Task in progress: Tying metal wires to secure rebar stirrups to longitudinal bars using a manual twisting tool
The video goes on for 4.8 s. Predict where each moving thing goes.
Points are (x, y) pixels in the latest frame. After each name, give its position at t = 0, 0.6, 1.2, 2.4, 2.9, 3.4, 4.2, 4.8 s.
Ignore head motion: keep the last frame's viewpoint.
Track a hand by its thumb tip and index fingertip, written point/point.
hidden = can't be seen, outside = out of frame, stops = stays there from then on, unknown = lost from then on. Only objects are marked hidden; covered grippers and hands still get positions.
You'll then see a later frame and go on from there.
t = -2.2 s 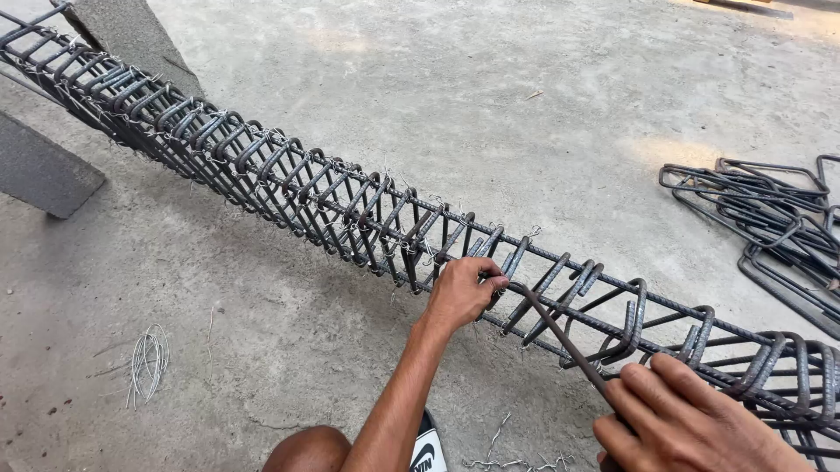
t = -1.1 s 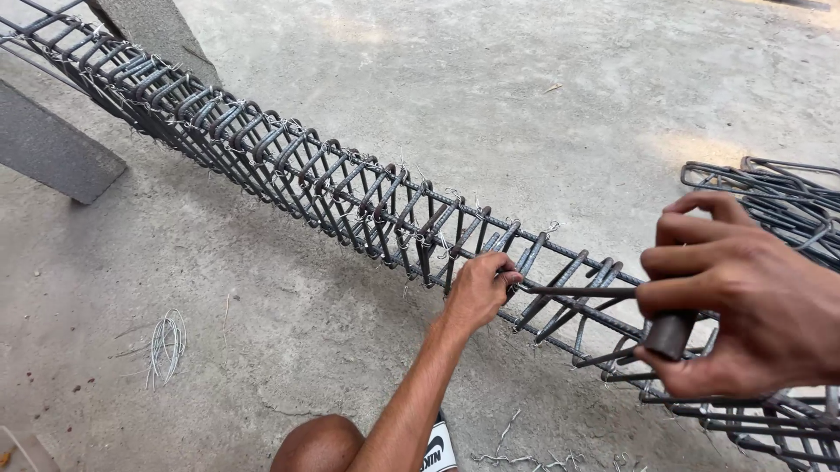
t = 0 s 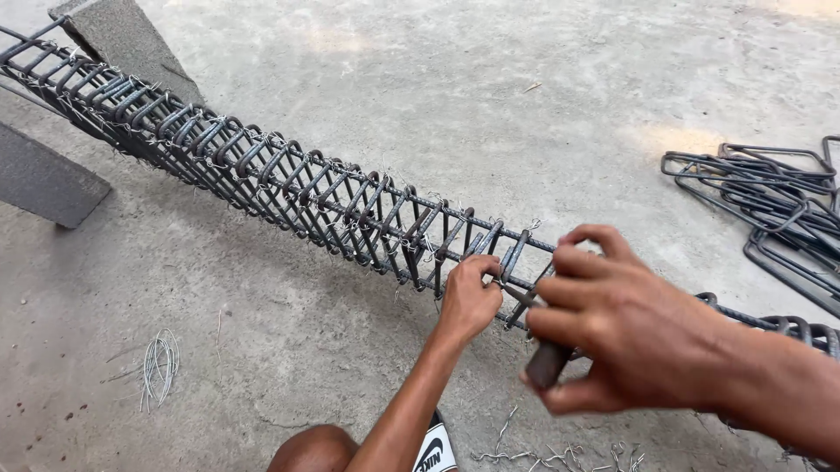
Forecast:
steel wire-twisting hook tool with tubular handle: (545, 334) (545, 274) (546, 237) (543, 201) (590, 226) (612, 254) (620, 304) (614, 260)
left hand: (487, 292)/(502, 279) (538, 301)/(501, 278) (511, 288)/(503, 279) (511, 288)/(499, 277) (512, 294)/(502, 280) (504, 293)/(499, 279) (510, 302)/(499, 280) (509, 298)/(496, 283)
right hand: (534, 374)/(554, 354) (543, 317)/(568, 280) (550, 236)/(578, 225) (565, 170)/(573, 156) (625, 215)/(638, 170) (650, 254)/(676, 221) (663, 319)/(679, 306) (653, 262)/(664, 251)

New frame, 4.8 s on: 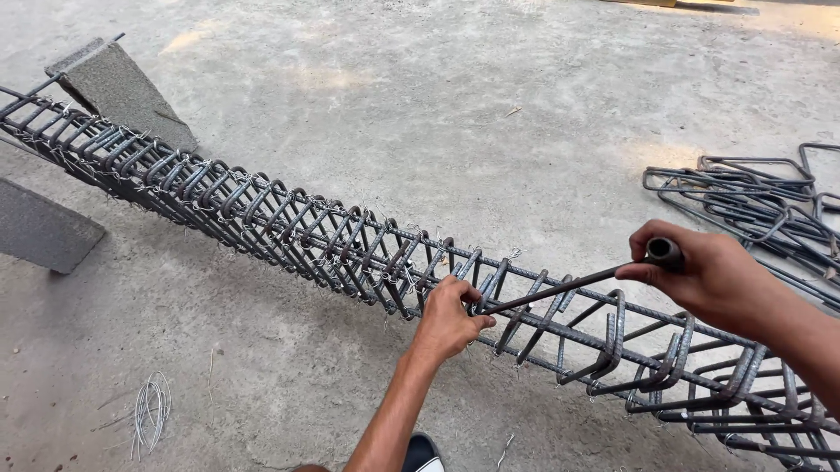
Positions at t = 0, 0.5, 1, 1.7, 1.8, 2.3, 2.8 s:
steel wire-twisting hook tool with tubular handle: (588, 279) (596, 349) (538, 404) (589, 378) (581, 389) (574, 393) (590, 335)
left hand: (493, 320)/(479, 306) (486, 325)/(479, 303) (465, 325)/(477, 299) (467, 300)/(471, 292) (469, 298)/(473, 297) (478, 294)/(475, 300) (464, 320)/(477, 303)
right hand: (625, 280)/(635, 268) (635, 368)/(660, 355) (576, 441)/(594, 459) (632, 417)/(618, 411) (620, 430)/(616, 415) (614, 432)/(616, 418) (640, 331)/(662, 365)

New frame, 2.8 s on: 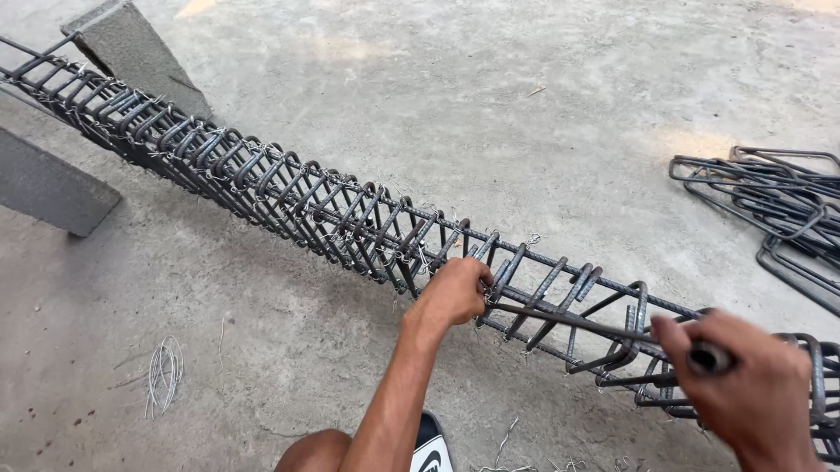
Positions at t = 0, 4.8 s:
steel wire-twisting hook tool with tubular handle: (606, 329) (498, 458)
left hand: (475, 306)/(490, 289) (485, 264)/(458, 271)
right hand: (661, 328)/(682, 365) outside

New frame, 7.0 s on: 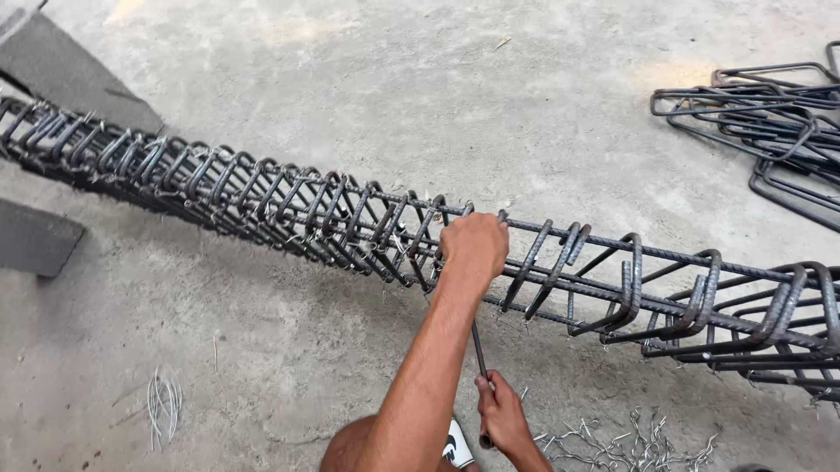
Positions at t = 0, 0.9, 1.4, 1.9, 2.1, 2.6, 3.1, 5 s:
steel wire-twisting hook tool with tubular handle: (482, 367) (464, 371) (489, 378) (457, 326) (462, 307) (465, 279) (469, 267) hidden
left hand: (503, 224)/(482, 241) (503, 223)/(485, 240) (490, 205)/(466, 233) (464, 215)/(439, 233) (466, 214)/(442, 228) (465, 217)/(444, 232) (463, 218)/(441, 233) (460, 212)/(440, 219)
right hand: (479, 383)/(474, 389) (448, 370)/(450, 362) (496, 425)/(493, 411) (449, 369)/(448, 364) (449, 332)/(448, 331) (448, 308)/(446, 304) (448, 303)/(448, 288) unknown

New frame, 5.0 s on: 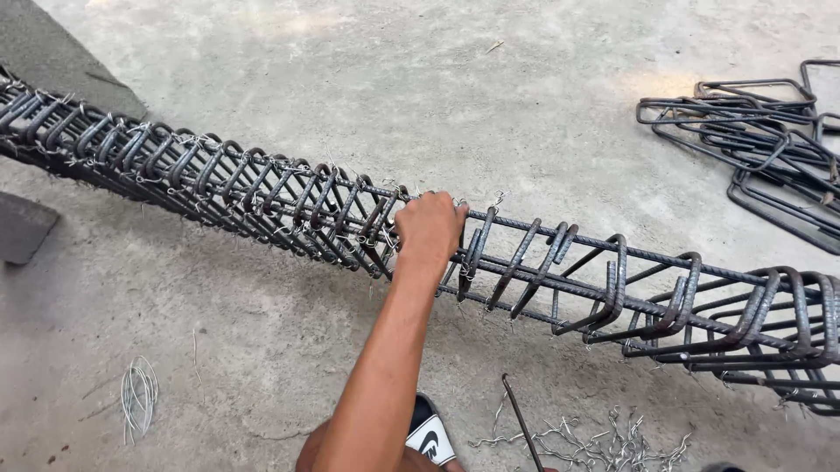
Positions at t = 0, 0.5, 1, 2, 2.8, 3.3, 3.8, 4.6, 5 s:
steel wire-twisting hook tool with tubular handle: hidden hidden (503, 412) (529, 297) (621, 281) (590, 278) (583, 279) (575, 278) (565, 277)
left hand: (461, 212)/(440, 218) (468, 208)/(442, 219) (459, 225)/(435, 233) (457, 240)/(438, 242) (483, 271)/(467, 262) (584, 355)/(575, 348) (589, 371)/(581, 348) (583, 351)/(564, 340) (450, 239)/(426, 252)

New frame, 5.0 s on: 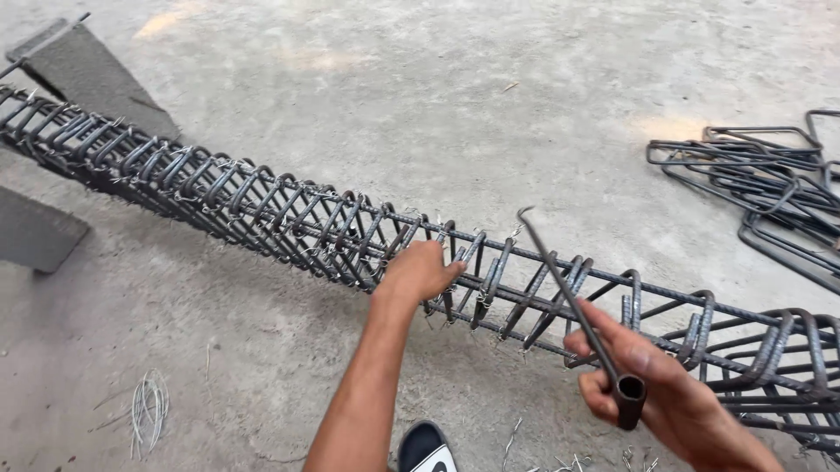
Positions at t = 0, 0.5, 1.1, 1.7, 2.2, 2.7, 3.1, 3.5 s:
steel wire-twisting hook tool with tubular handle: (580, 315) (559, 281) (529, 265) (521, 249) (702, 327) outside outside outside
left hand: (461, 268)/(436, 281) (496, 295)/(452, 278) (494, 273)/(458, 273) (473, 257)/(454, 260) (615, 331)/(602, 341) outside outside (834, 467)/(828, 471)
right hand: (627, 352)/(569, 299) (574, 306)/(561, 275) (546, 292)/(536, 272) (529, 286)/(525, 255) (763, 451)/(707, 382) outside outside outside

